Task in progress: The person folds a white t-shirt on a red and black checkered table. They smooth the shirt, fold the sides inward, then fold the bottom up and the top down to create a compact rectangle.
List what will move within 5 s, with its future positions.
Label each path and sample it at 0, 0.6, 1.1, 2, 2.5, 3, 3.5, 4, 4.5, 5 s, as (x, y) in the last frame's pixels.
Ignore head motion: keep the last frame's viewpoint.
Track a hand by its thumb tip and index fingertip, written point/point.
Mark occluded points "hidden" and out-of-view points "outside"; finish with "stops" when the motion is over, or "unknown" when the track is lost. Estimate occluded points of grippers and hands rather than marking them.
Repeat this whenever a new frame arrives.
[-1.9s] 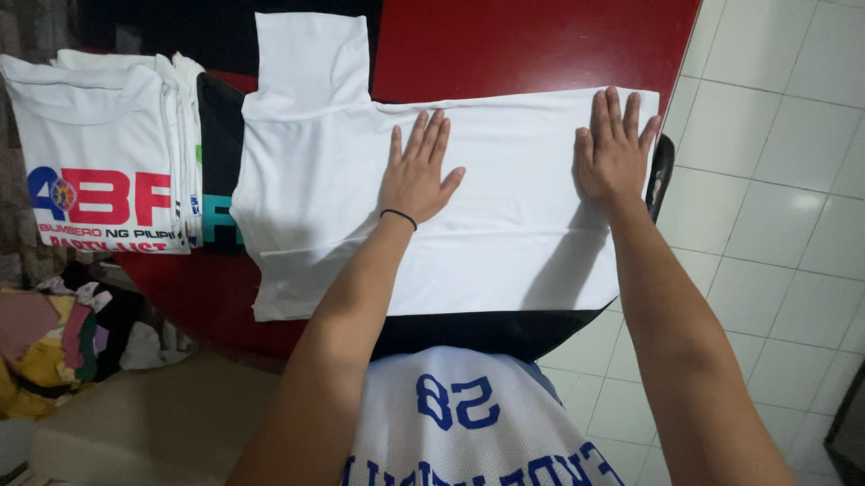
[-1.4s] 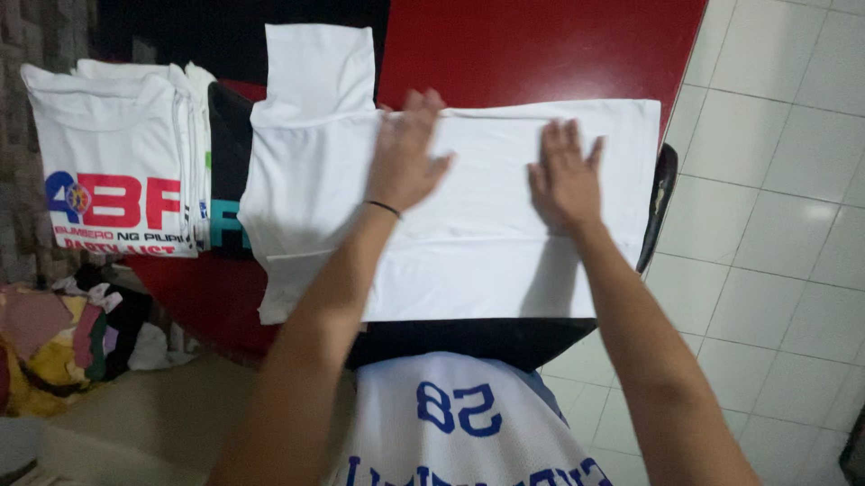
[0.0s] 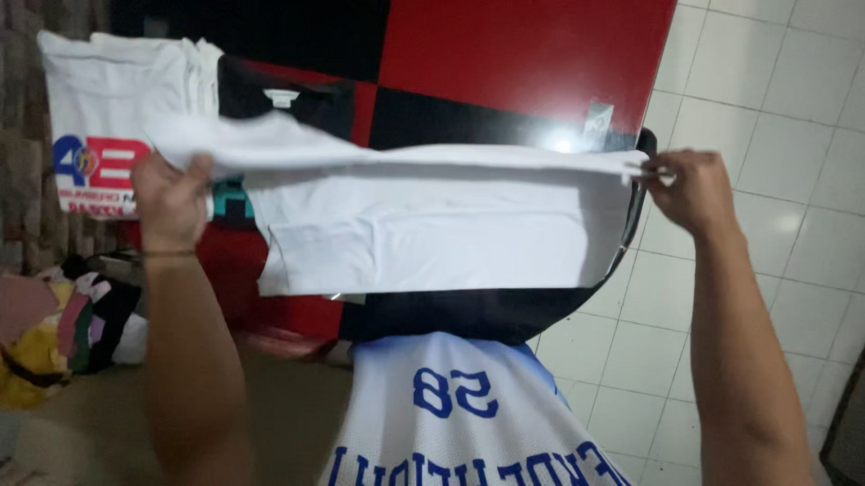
plain white t-shirt: (432, 209) (425, 230) (430, 231) (434, 231) (436, 231) (435, 230) (439, 231) (434, 235) stops
left hand: (209, 150)/(211, 138) (249, 277)/(252, 267) (269, 288)/(269, 269) (251, 167)/(250, 174) (258, 171)/(248, 178) (258, 171)/(242, 177) (334, 222)/(323, 203) (314, 278)/(287, 265) (337, 320)/(334, 317) (350, 253)/(343, 232)
right hand: (642, 177)/(647, 168) (609, 244)/(611, 234) (591, 264)/(588, 243) (561, 248)/(568, 225) (561, 248)/(569, 224) (563, 250)/(570, 225) (544, 247)/(555, 221) (453, 259)/(449, 238) (400, 283)/(391, 264) (446, 245)/(440, 223)

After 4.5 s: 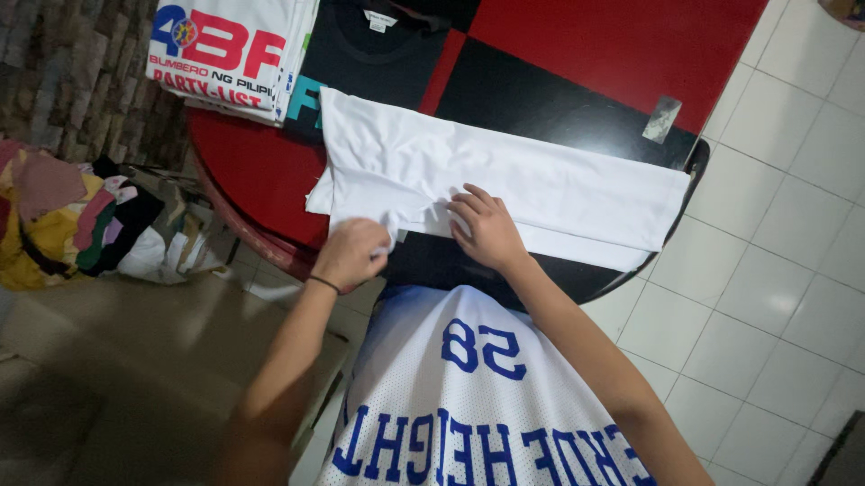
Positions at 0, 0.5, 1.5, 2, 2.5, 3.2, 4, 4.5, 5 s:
left hand: (383, 251)/(382, 247) (411, 187)/(409, 166) (432, 164)/(418, 124) (505, 175)/(498, 131) (513, 185)/(501, 136) (512, 187)/(500, 139) (505, 195)/(491, 148) stops
right hand: (454, 225)/(449, 206) (502, 202)/(502, 178) (563, 188)/(588, 157) (548, 204)/(569, 170) (611, 197)/(646, 175) (624, 189)/(654, 167) (557, 193)/(578, 163) stops

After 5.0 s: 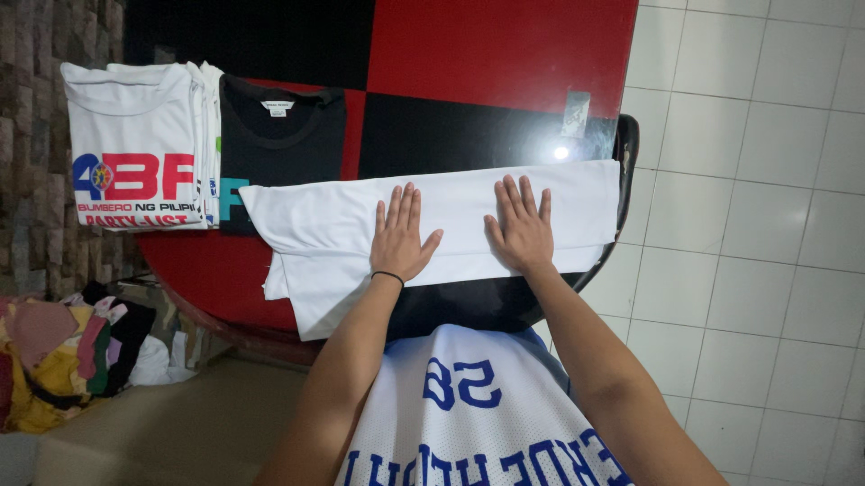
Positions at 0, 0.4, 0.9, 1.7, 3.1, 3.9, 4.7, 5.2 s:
left hand: (441, 232)/(415, 191) (440, 232)/(416, 190) (440, 233)/(416, 191) (440, 233)/(416, 191) (440, 233)/(416, 191) (440, 233)/(416, 191) (441, 232)/(415, 190) (458, 225)/(442, 183)
right hand: (488, 217)/(501, 182) (488, 217)/(501, 182) (488, 218)/(501, 182) (488, 218)/(501, 182) (544, 208)/(564, 174) (544, 208)/(564, 174) (544, 207)/(563, 174) (460, 215)/(454, 183)

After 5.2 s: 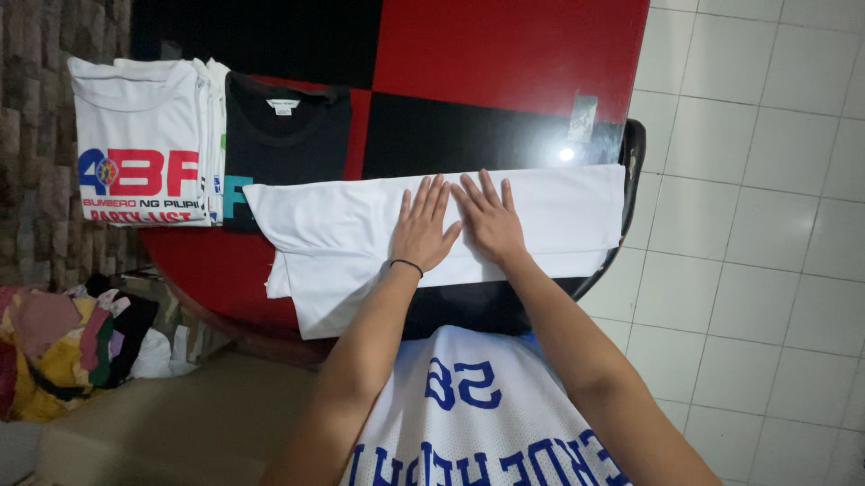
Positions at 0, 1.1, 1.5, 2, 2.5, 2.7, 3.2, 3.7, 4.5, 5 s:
right hand: (462, 214)/(456, 183) (504, 206)/(516, 173) (555, 195)/(573, 164) (551, 196)/(584, 164) (525, 210)/(543, 177) (540, 209)/(563, 175) (468, 219)/(479, 179) (491, 213)/(501, 178) (524, 209)/(547, 171) (498, 215)/(516, 181)

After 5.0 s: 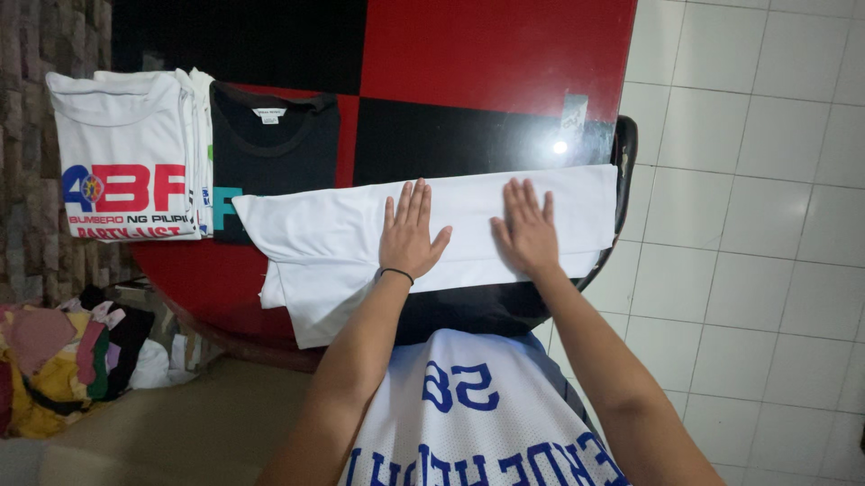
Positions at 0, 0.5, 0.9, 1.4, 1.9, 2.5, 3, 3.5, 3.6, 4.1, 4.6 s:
left hand: (450, 228)/(427, 186) (450, 228)/(427, 185) (449, 228)/(427, 186) (450, 228)/(427, 186) (451, 229)/(429, 187) (451, 228)/(427, 186) (451, 229)/(427, 187) (451, 229)/(428, 185) (452, 228)/(428, 185) (447, 229)/(424, 186) (324, 209)/(284, 177)
right hand: (493, 218)/(509, 183) (551, 206)/(576, 176) (553, 204)/(574, 177) (527, 208)/(576, 169) (475, 214)/(485, 178) (542, 206)/(567, 171) (550, 206)/(574, 173) (500, 216)/(522, 176) (476, 216)/(480, 180) (505, 210)/(525, 173) (521, 204)/(546, 167)

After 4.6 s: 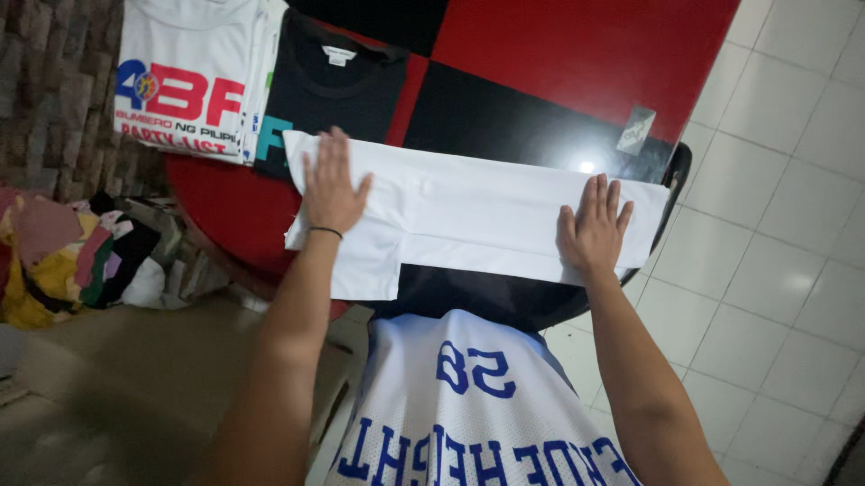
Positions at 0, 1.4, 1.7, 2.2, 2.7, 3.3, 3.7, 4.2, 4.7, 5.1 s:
plain white t-shirt: (462, 212) (454, 202) (461, 203) (478, 199) (481, 196) (475, 201) (475, 202) (479, 215) (482, 217) (470, 213)
left hand: (370, 174)/(339, 133) (323, 262)/(324, 251) (327, 266)/(330, 240) (337, 156)/(329, 160) (329, 150)/(324, 151) (296, 141)/(296, 117) (292, 131)/(292, 124) (375, 194)/(367, 156) (380, 195)/(366, 153) (386, 195)/(372, 151)
right hand: (565, 209)/(597, 179) (390, 296)/(357, 263) (394, 273)/(381, 263) (419, 178)/(422, 184) (417, 170)/(425, 174) (387, 199)/(386, 161) (387, 209)/(391, 168) (382, 216)/(390, 176) (476, 209)/(500, 175) (526, 208)/(552, 173)

